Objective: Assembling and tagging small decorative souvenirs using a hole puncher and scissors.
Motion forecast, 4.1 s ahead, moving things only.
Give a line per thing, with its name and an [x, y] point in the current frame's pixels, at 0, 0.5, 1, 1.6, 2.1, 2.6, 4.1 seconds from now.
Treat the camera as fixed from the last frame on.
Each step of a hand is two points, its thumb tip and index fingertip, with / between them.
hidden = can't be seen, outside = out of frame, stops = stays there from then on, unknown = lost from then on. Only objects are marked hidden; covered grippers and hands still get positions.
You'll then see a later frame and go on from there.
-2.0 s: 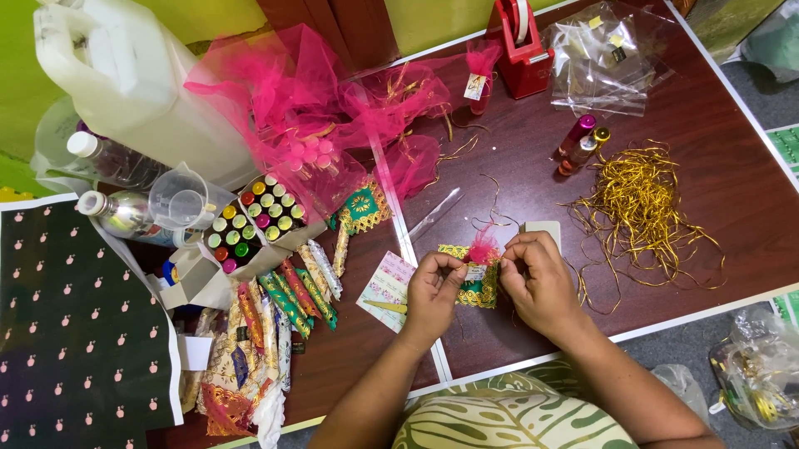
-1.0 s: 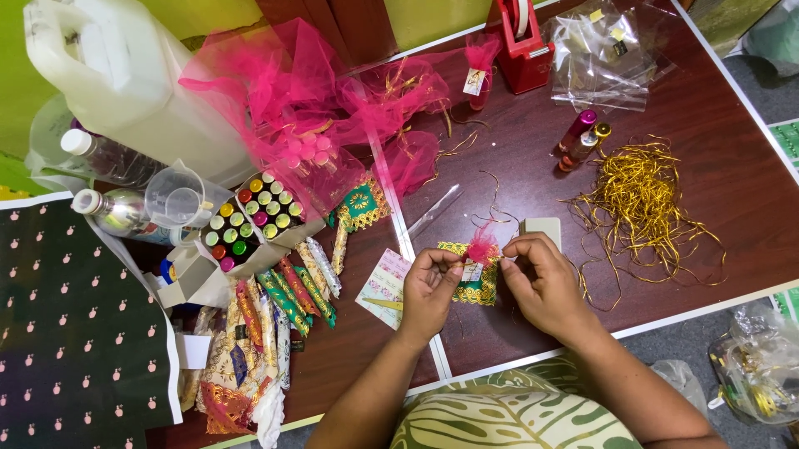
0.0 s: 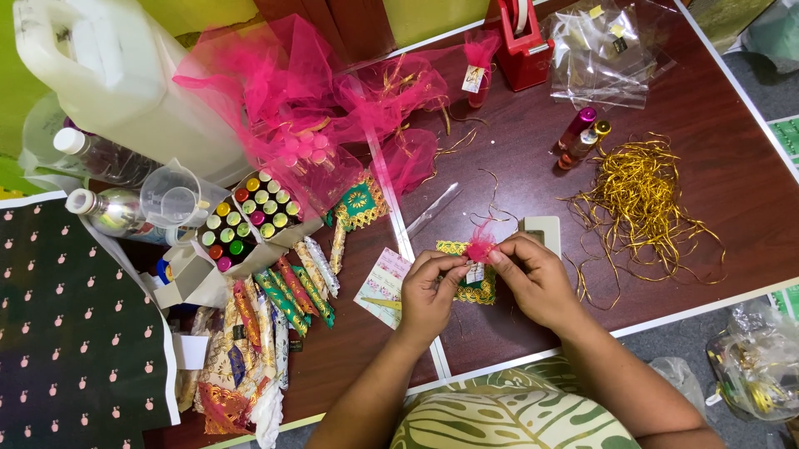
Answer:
small bottle wrapped in pink tulle with tag: [478, 256] [480, 255] [479, 258] [478, 264] [477, 256] [474, 256] [450, 242]
left hand: [465, 266]/[466, 260] [462, 266]/[466, 256] [455, 263]/[463, 264] [448, 264]/[461, 268] [455, 259]/[461, 262] [439, 251]/[441, 243] [467, 258]/[462, 244]
right hand: [494, 251]/[491, 260] [495, 256]/[496, 259] [496, 259]/[502, 267] [504, 253]/[507, 268] [509, 246]/[500, 253] [541, 247]/[539, 231] [500, 324]/[492, 315]

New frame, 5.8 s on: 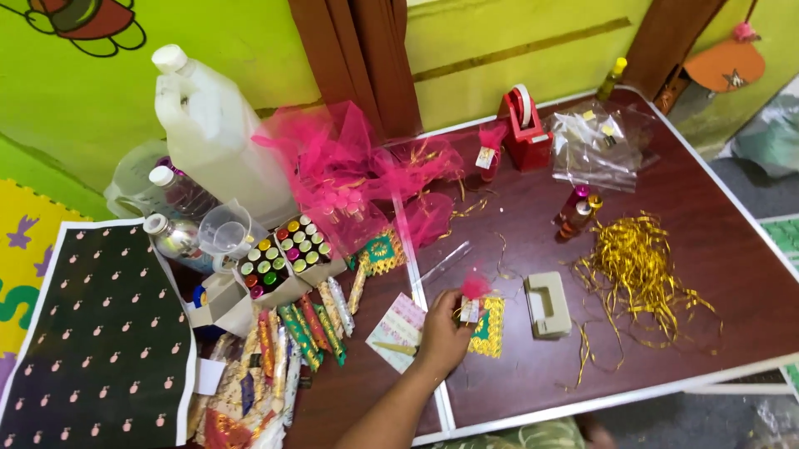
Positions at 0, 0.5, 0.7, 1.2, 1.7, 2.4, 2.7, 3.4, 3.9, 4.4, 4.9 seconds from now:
small bottle wrapped in pink tulle with tag: [471, 301] [468, 299] [468, 300] [472, 307] [466, 305] [428, 285] [427, 285] [423, 279] [432, 281] stops
scissors with black and red handles: [408, 350] [408, 350] [408, 350] [408, 350] [408, 350] [430, 356] [440, 359] [504, 360] [502, 357] [503, 352] [501, 348]
pastel printed tag sheet: [398, 332] [398, 332] [398, 332] [398, 332] [398, 332] [398, 332] [427, 353] [434, 350] stops
left hand: [478, 316]/[473, 295] [478, 314]/[469, 295] [476, 317]/[470, 294] [470, 329]/[471, 300] [478, 314]/[471, 308] [449, 294]/[434, 283] [450, 293]/[441, 286] [442, 290]/[438, 283] [451, 297]/[445, 290] stops

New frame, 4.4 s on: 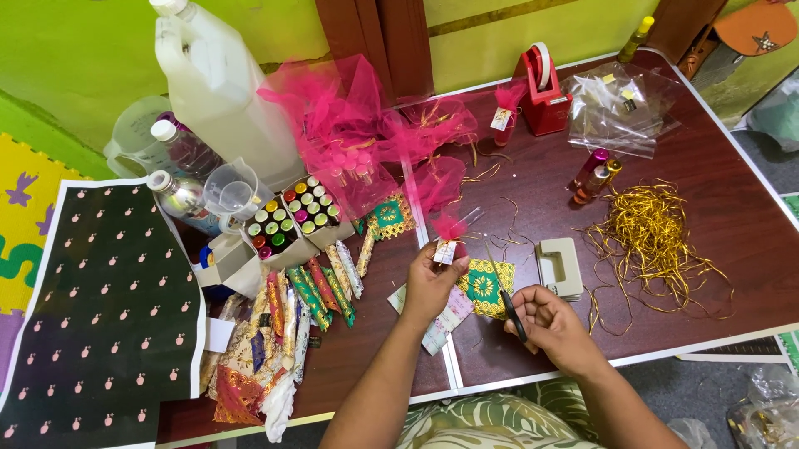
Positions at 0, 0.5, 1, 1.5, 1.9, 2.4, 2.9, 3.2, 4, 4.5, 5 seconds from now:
scissors with black and red handles: [513, 314] [511, 311] [507, 295] [502, 301] [509, 311] stops
left hand: [466, 260]/[460, 251] [467, 260]/[461, 248] [462, 256]/[457, 249] [471, 265]/[458, 249] [463, 255]/[446, 251] [443, 241]/[452, 235] [453, 243]/[456, 237] [455, 244]/[457, 238] [459, 249]/[458, 242] [476, 254]/[469, 244] [480, 260]/[468, 247]
right hand: [513, 325]/[514, 307] [514, 321]/[513, 307] [516, 320]/[520, 306] [508, 319]/[509, 304] [453, 280]/[457, 246] [461, 263]/[460, 247] [462, 261]/[458, 244] [470, 251]/[462, 240] [460, 265]/[460, 238] [462, 259]/[466, 247] [468, 254]/[467, 241]

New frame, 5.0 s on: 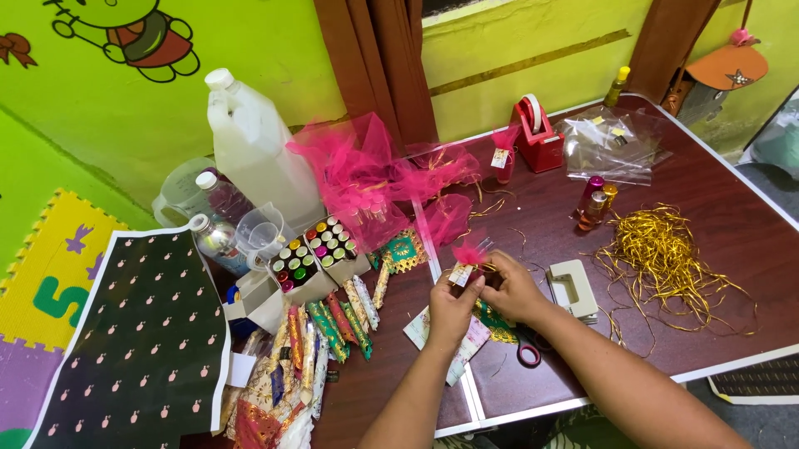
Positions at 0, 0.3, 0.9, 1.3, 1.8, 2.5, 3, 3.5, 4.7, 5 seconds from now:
small bottle wrapped in pink tulle with tag: [467, 266] [472, 263] [537, 172] [545, 147] [534, 154] stops
left hand: [488, 281]/[476, 270] [489, 285]/[482, 272] [503, 300]/[506, 291] [514, 313]/[515, 307] [521, 312]/[518, 309] [523, 316]/[519, 311] [523, 315]/[519, 312] [520, 315]/[515, 310] [494, 305]/[487, 298] [483, 299]/[475, 294]
right hand: [477, 279]/[475, 266] [479, 281]/[482, 267] [519, 200]/[530, 187] [535, 173]/[544, 166] [525, 175]/[541, 162] [530, 174]/[540, 155] [528, 173]/[543, 167] [506, 215]/[523, 216] [568, 306]/[560, 287] [567, 308]/[562, 292]

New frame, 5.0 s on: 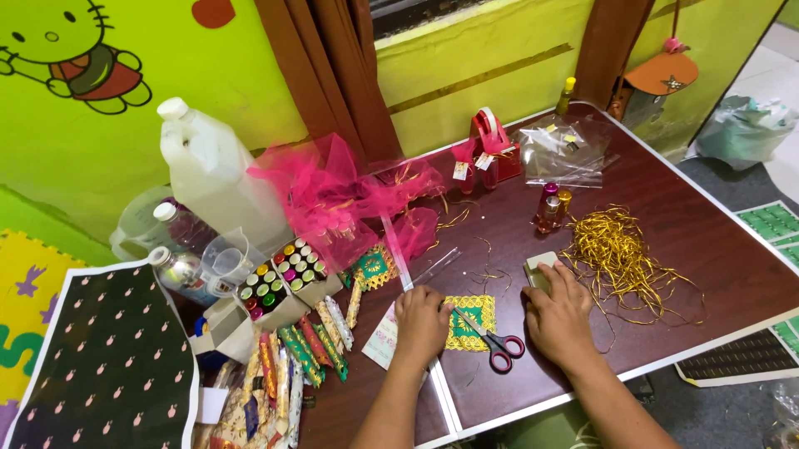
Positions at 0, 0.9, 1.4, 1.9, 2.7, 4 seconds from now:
small bottle wrapped in pink tulle with tag: [489, 161] [489, 161] [489, 161] [490, 160] [447, 256] [447, 278]
left hand: [451, 307]/[444, 302] [447, 299]/[445, 299] [451, 301]/[450, 300] [462, 306]/[458, 308] [448, 305]/[422, 267] [444, 290]/[430, 278]
right hand: [531, 308]/[525, 293] [523, 308]/[523, 303] [476, 223]/[488, 200] [480, 178]/[500, 168] [447, 283]/[452, 264] [456, 303]/[461, 283]

